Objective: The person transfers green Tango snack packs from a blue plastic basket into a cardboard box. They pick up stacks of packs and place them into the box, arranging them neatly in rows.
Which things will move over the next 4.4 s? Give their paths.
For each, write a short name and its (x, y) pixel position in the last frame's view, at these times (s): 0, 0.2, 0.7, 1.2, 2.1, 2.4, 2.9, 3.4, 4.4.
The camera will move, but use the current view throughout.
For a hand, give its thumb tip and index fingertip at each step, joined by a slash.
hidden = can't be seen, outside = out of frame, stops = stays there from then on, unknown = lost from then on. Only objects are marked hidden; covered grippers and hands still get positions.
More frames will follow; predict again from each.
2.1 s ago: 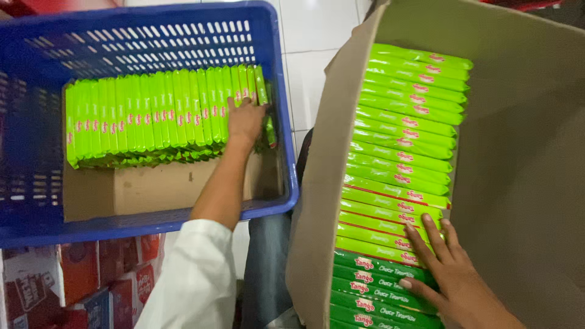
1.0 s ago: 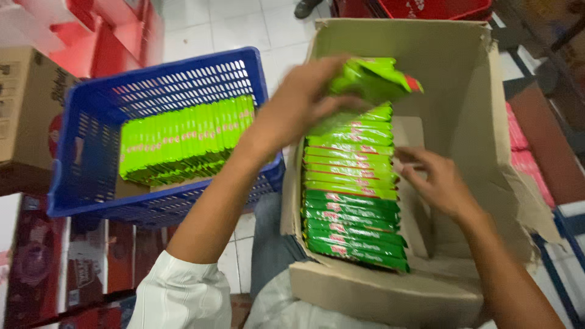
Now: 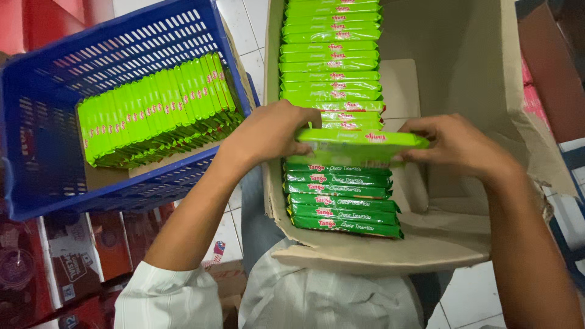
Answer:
single lime-green Tango pack: (361, 146) (348, 190) (354, 237) (366, 104) outside outside outside outside outside
left hand: (308, 159)/(315, 131) (306, 195)/(318, 166) (303, 247)/(315, 224) (315, 108)/(317, 90) outside outside outside outside (240, 95)/(223, 82)
right hand: (401, 162)/(398, 152) (400, 207)/(397, 197) (395, 261)/(379, 235) (406, 119)/(400, 98) outside outside outside outside (379, 161)/(370, 141)

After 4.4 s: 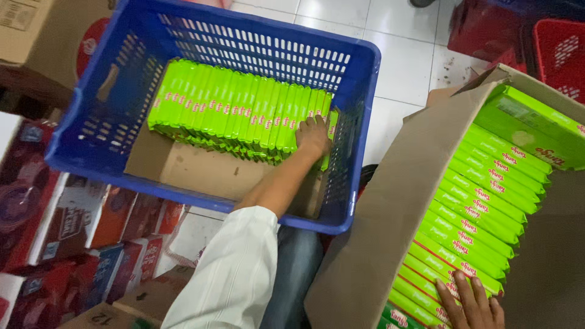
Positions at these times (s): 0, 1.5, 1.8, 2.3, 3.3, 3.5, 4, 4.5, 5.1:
bunch of green Tango packs with red edge: (315, 115) (304, 128) (329, 118) (469, 236) (464, 200) (496, 149) (494, 129) (493, 138) (507, 135)
left hand: (327, 142)/(318, 119) (301, 144)/(278, 111) (321, 164)/(297, 105) outside/(560, 276) (494, 184)/(509, 147) (502, 170)/(520, 122) (467, 146)/(524, 96) (470, 147)/(522, 108) (467, 120)/(511, 97)
right hand: (439, 312)/(442, 286) (427, 323)/(428, 279) (427, 321)/(430, 283) (503, 328)/(535, 279) (510, 263)/(560, 222) (534, 200)/outside (520, 166)/(579, 120) (521, 177)/(571, 140) (528, 158)/outside

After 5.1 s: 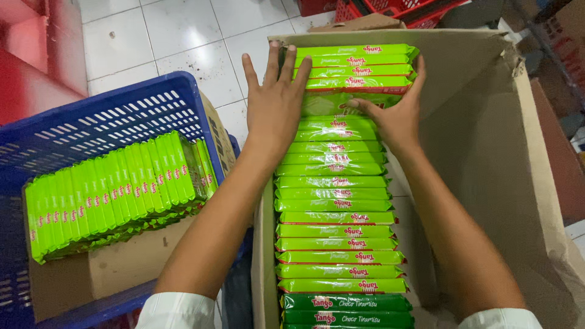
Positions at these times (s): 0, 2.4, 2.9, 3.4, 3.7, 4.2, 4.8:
bunch of green Tango packs with red edge: (355, 78) (339, 76) stops
bunch of lime-green Tango packs: (173, 169) (190, 160) (189, 157) (194, 159) (182, 155) (284, 150) (356, 157)
left hand: (291, 97)/(308, 60) (221, 189)/(197, 166) (210, 195)/(185, 164) (220, 177)/(183, 181) (179, 170)/(174, 171) outside/(184, 227) (314, 218)/(327, 160)

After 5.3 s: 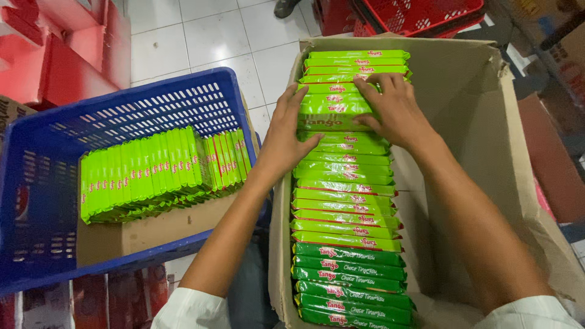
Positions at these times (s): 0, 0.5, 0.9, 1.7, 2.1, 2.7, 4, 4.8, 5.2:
bunch of lime-green Tango packs: (340, 102) (342, 97) (352, 97) stops
single lime-green Tango pack: (194, 155) (194, 155) (194, 155) (194, 155) (202, 145) (219, 138) (344, 123) (344, 120) (351, 119)
left hand: (321, 139)/(308, 89) (318, 149)/(314, 98) (287, 130)/(267, 92) (212, 182)/(195, 158) (212, 172)/(203, 159) (214, 146)/(205, 139) (309, 154)/(314, 112) (307, 149)/(317, 113) (236, 144)/(225, 126)
right hand: (361, 123)/(356, 83) (341, 125)/(357, 80) (351, 179)/(348, 137) unknown

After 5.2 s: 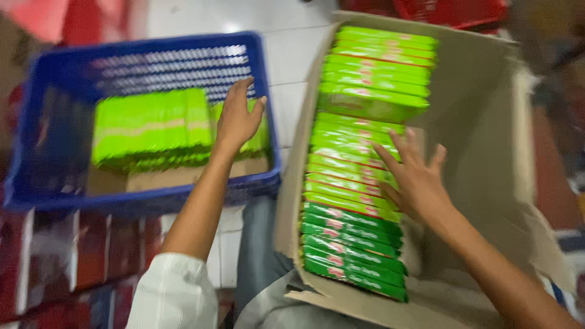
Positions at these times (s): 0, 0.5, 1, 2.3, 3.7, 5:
bunch of lime-green Tango packs: (197, 119) (202, 115) (205, 114) (372, 168) (364, 114) (372, 127)
left hand: (261, 103)/(253, 84) (217, 135)/(194, 128) (205, 132)/(188, 123) (331, 196)/(358, 141) (326, 126)/(337, 89) (340, 144)/(360, 81)
right hand: (384, 189)/(378, 151) (394, 204)/(390, 190) (404, 205)/(398, 198) (398, 215)/(415, 146) (364, 140)/(391, 92) (446, 57)/(421, 48)

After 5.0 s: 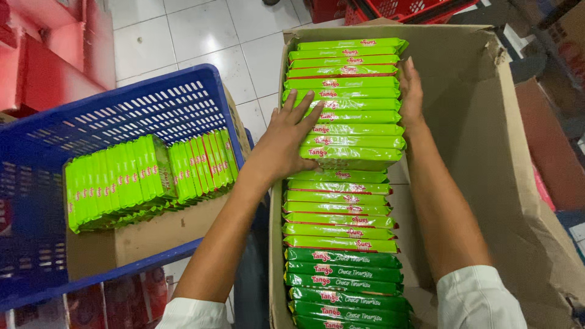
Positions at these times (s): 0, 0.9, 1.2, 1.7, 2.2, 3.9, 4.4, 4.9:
bunch of lime-green Tango packs: (351, 143) (352, 141) (351, 137) (340, 131) (339, 125) (384, 137) stops
left hand: (317, 175)/(323, 107) (318, 174)/(322, 108) (318, 172)/(323, 107) (293, 165)/(323, 106) (289, 150)/(321, 103) (180, 181)/(143, 173) (164, 184)/(143, 173) (180, 177)/(148, 183)
right hand: (411, 63)/(384, 56) (405, 59)/(392, 63) (383, 112)/(389, 67) (359, 170)/(357, 110) (358, 166)/(356, 108) (389, 237)/(376, 226) unknown

